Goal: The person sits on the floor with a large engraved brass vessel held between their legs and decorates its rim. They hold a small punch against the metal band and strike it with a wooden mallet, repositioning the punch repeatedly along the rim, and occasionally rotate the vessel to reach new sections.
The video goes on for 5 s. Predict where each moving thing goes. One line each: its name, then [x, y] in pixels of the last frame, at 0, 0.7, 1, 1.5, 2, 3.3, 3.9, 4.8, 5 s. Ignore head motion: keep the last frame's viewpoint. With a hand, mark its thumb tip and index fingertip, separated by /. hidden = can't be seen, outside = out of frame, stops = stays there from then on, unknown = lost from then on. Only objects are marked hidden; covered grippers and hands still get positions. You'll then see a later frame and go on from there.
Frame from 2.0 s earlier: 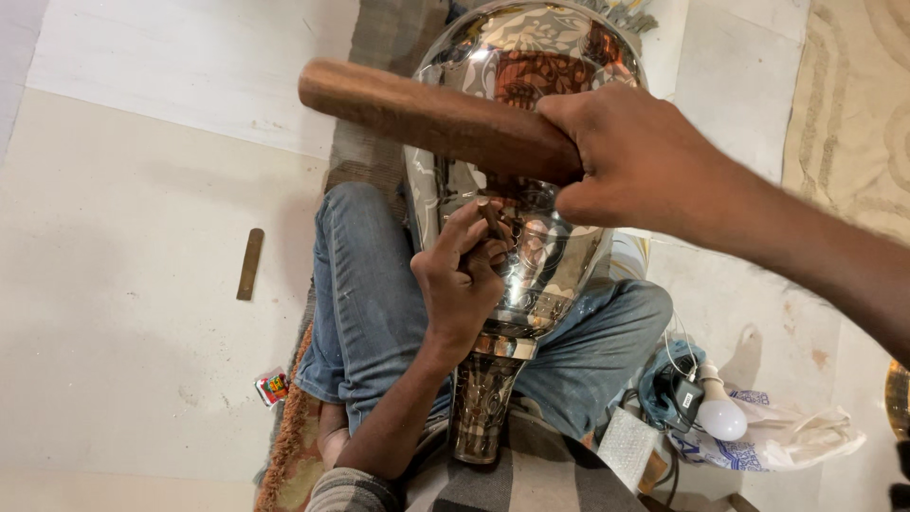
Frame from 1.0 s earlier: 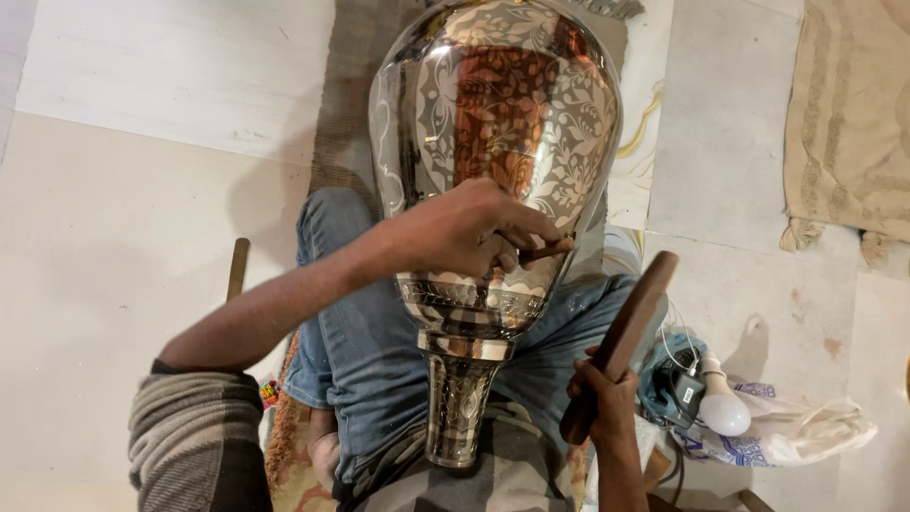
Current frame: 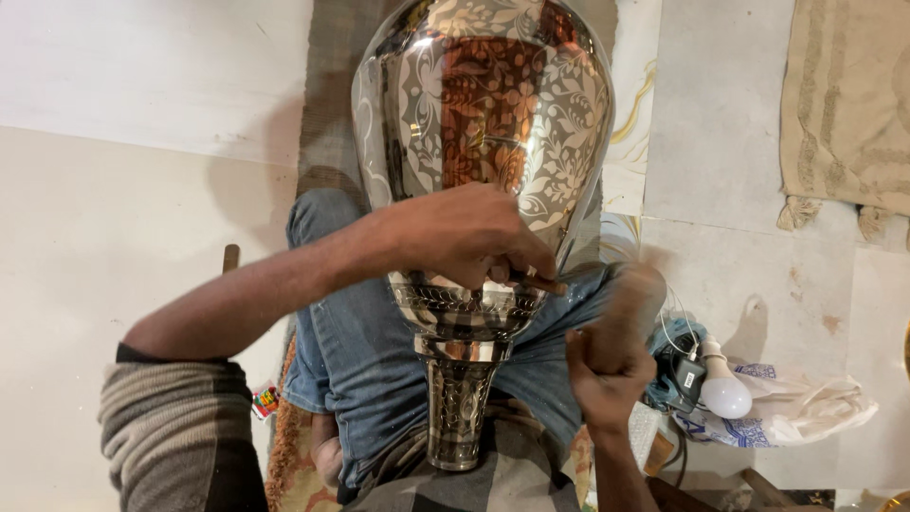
wooden mallet stick: [621, 330] [541, 185] [506, 180] [565, 141] [606, 284] [577, 367] [584, 341] [639, 283] [594, 244]
small metal punch: [536, 282] [464, 239] [462, 239] [501, 231] [530, 268] [529, 321] [536, 304] [519, 262] [502, 253]
left hand: [507, 272]/[538, 279] [467, 239]/[455, 211] [452, 240]/[458, 215] [470, 247]/[499, 223] [470, 253]/[538, 251] [512, 290]/[545, 323] [513, 280]/[533, 296] [465, 262]/[528, 243] [462, 268]/[514, 226]
right hand: [570, 341]/[586, 334] [557, 264]/[566, 234] [579, 208]/[561, 176] [604, 262]/[602, 233] [594, 320]/[605, 309] [553, 357]/[565, 359] [525, 363]/[540, 361] [605, 329]/[610, 306] [584, 291]/[592, 271]

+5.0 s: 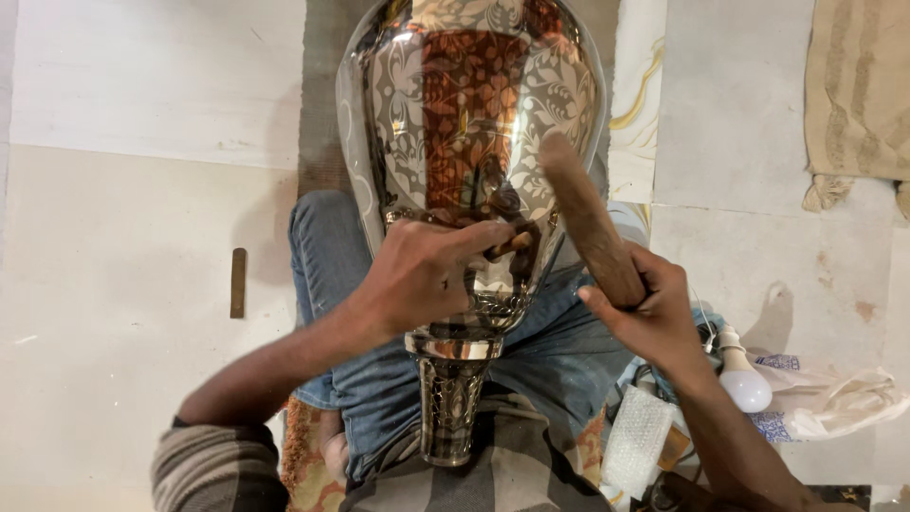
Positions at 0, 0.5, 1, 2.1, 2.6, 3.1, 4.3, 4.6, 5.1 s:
wooden mallet stick: [597, 235] [560, 228] [498, 181] [580, 322] [570, 348] [566, 314] [545, 305] [549, 289] [574, 240]
small metal punch: [502, 247] [459, 243] [447, 241] [513, 286] [514, 260] hidden [478, 188] [497, 213] [479, 219]
left hand: [462, 264]/[512, 220] [441, 240]/[459, 215] [436, 250]/[443, 222] [476, 267]/[534, 279] [484, 245]/[540, 256] outside [463, 216]/[483, 176] [445, 225]/[497, 190] [438, 230]/[492, 195]
right hand: [588, 284]/[595, 263] [581, 283]/[588, 256] [590, 217]/[578, 196] [558, 346]/[569, 354] [536, 365]/[547, 361] [523, 335]/[536, 323] [526, 335]/[524, 317] [535, 328]/[543, 298] [618, 284]/[627, 220]

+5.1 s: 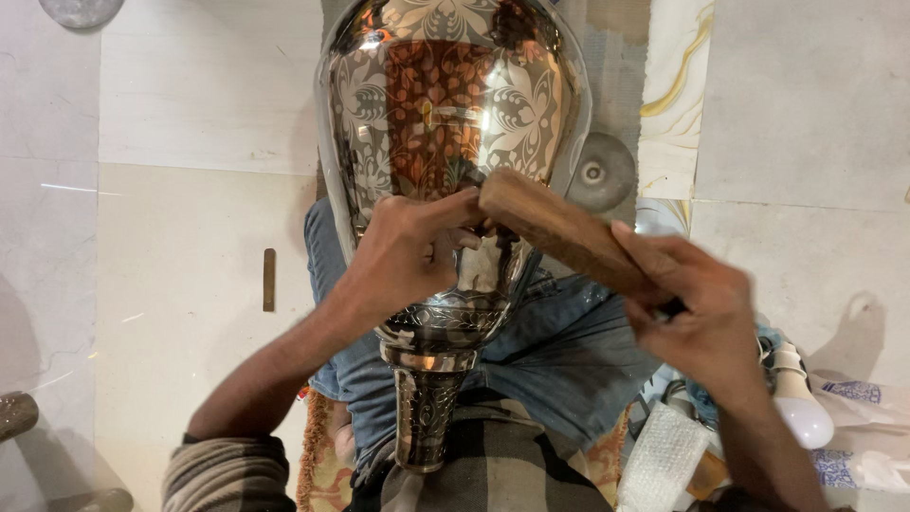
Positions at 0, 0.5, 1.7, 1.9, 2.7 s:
wooden mallet stick: [583, 245] [499, 123] [594, 187] [620, 229] [599, 330]
small metal punch: [481, 223] [441, 224] [493, 219] [503, 235] [522, 262]
left hand: [440, 234]/[491, 198] [430, 254]/[424, 198] [446, 255]/[489, 199] [451, 248]/[513, 215] [495, 246]/[547, 252]
right hand: [635, 293]/[640, 224] [582, 194]/[535, 85] [627, 251]/[628, 173] [620, 292]/[646, 237] [572, 354]/[608, 319]

